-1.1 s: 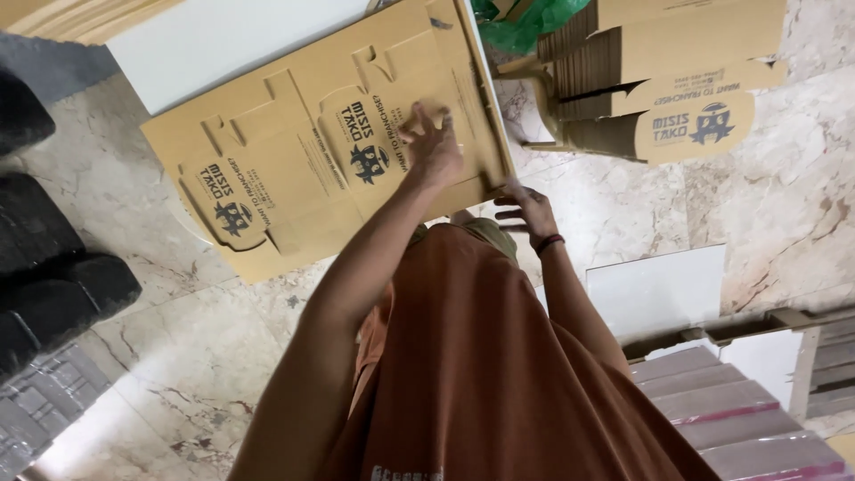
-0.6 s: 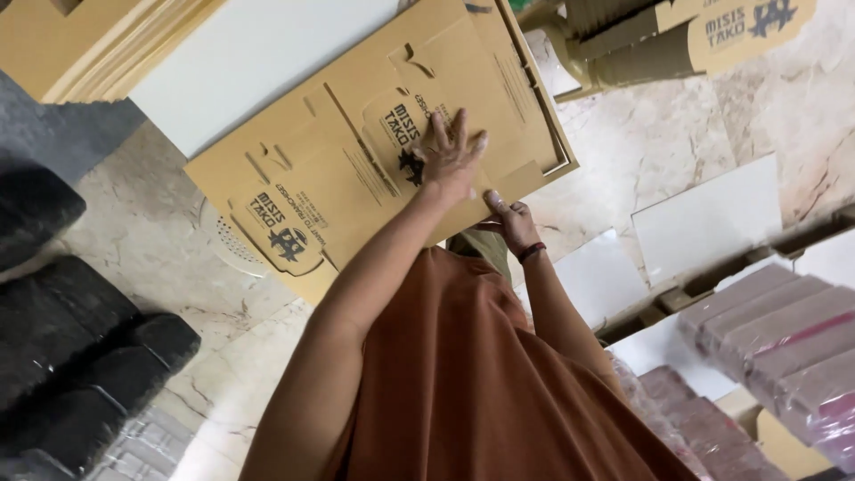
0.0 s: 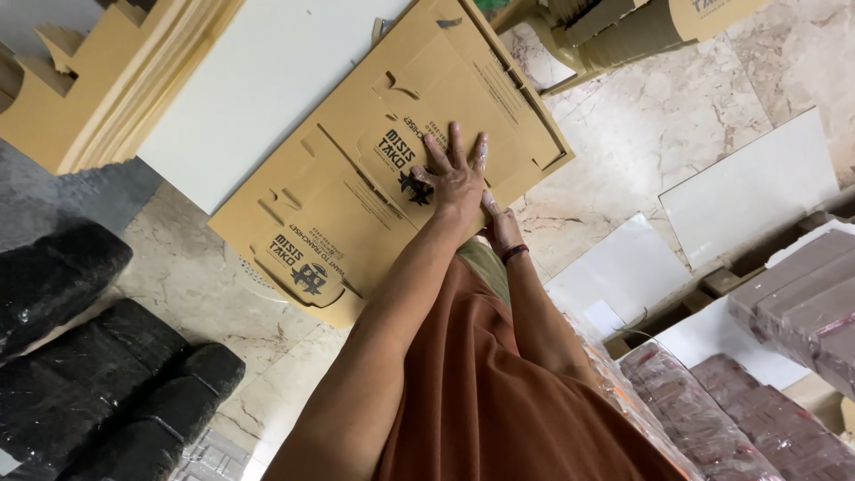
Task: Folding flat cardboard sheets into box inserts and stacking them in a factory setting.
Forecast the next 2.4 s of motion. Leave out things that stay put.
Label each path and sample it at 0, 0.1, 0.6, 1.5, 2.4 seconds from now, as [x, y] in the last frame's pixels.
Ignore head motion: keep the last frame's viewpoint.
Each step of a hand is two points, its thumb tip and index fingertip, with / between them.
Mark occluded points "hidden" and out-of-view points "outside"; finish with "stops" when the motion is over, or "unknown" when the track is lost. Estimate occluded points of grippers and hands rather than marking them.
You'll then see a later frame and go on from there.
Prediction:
printed die-cut brown cardboard sheet: [381, 167] [381, 168] [384, 160] [376, 153] [362, 143]
left hand: [457, 183]/[481, 135] [462, 184]/[482, 136] [446, 174]/[488, 128] [444, 152]/[471, 133] [430, 164]/[470, 129]
right hand: [483, 191]/[475, 199] [482, 191]/[473, 200] [479, 185]/[479, 195] [468, 167]/[481, 181] [459, 175]/[467, 180]

